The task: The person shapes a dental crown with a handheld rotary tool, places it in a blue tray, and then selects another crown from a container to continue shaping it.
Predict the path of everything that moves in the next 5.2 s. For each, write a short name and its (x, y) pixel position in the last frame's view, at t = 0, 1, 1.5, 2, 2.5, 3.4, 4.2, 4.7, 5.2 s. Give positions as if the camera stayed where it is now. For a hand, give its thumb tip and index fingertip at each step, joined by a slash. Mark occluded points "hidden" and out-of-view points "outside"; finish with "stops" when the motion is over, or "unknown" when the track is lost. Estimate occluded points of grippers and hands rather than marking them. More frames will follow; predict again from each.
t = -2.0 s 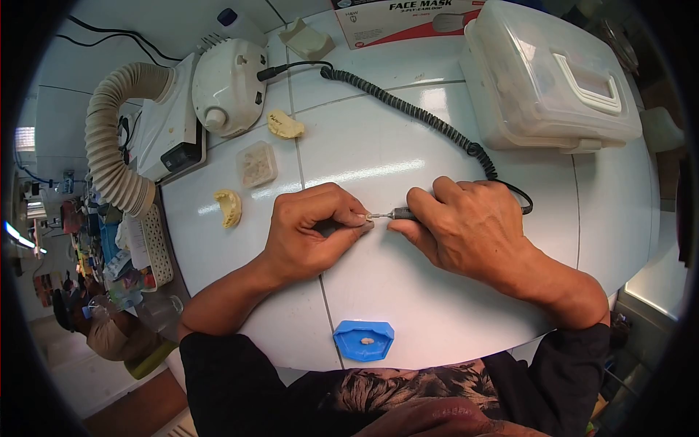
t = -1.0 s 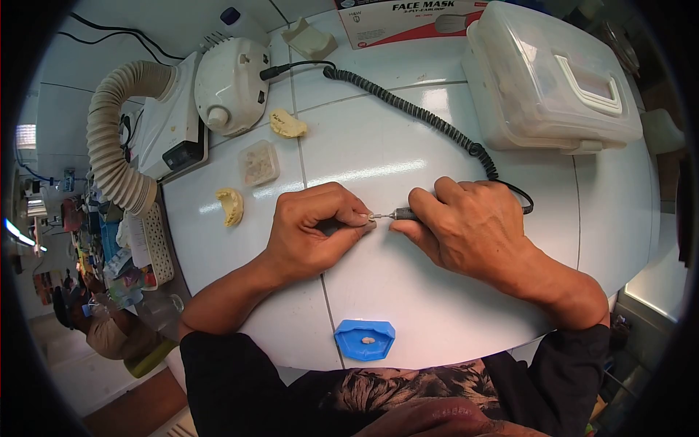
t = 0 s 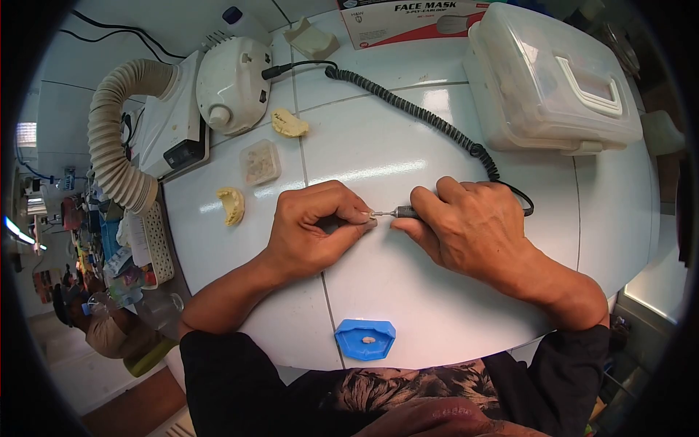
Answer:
gray rotary tool handpiece: (406, 212) (406, 212) (414, 208) (421, 198) (419, 198) (419, 200) (419, 202) (415, 215) (415, 216)
small dental crown: (372, 214) (371, 215) (367, 213) (358, 205) hidden hidden (365, 209) (370, 216) (370, 219)
left hand: (363, 228)/(360, 225) (363, 228)/(360, 226) (361, 218)/(356, 215) (351, 208)/(354, 202) (334, 205)/(348, 196) (345, 203)/(338, 191) (362, 220)/(360, 205) (361, 225)/(363, 214) (360, 225)/(363, 214)
right hand: (398, 226)/(438, 215) (399, 228)/(437, 214) (403, 224)/(439, 211) (409, 212)/(446, 203) (409, 214)/(447, 204) (409, 216)/(446, 205) (408, 218)/(446, 205) (403, 231)/(444, 221) (404, 231)/(444, 220)

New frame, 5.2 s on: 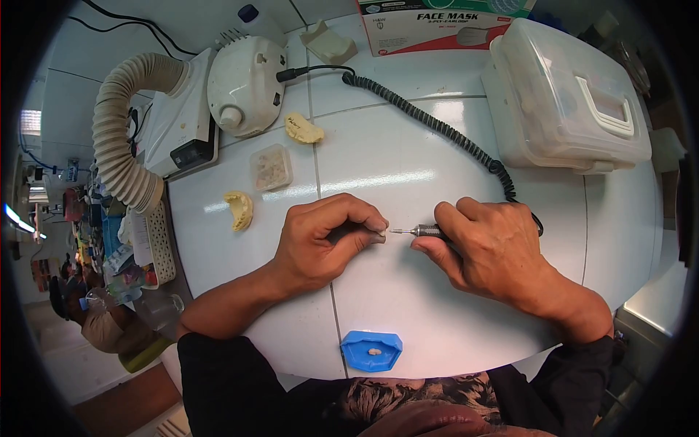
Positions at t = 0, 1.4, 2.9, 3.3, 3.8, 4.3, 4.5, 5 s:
left hand: (373, 237)/(377, 226) (374, 245)/(374, 244) stops

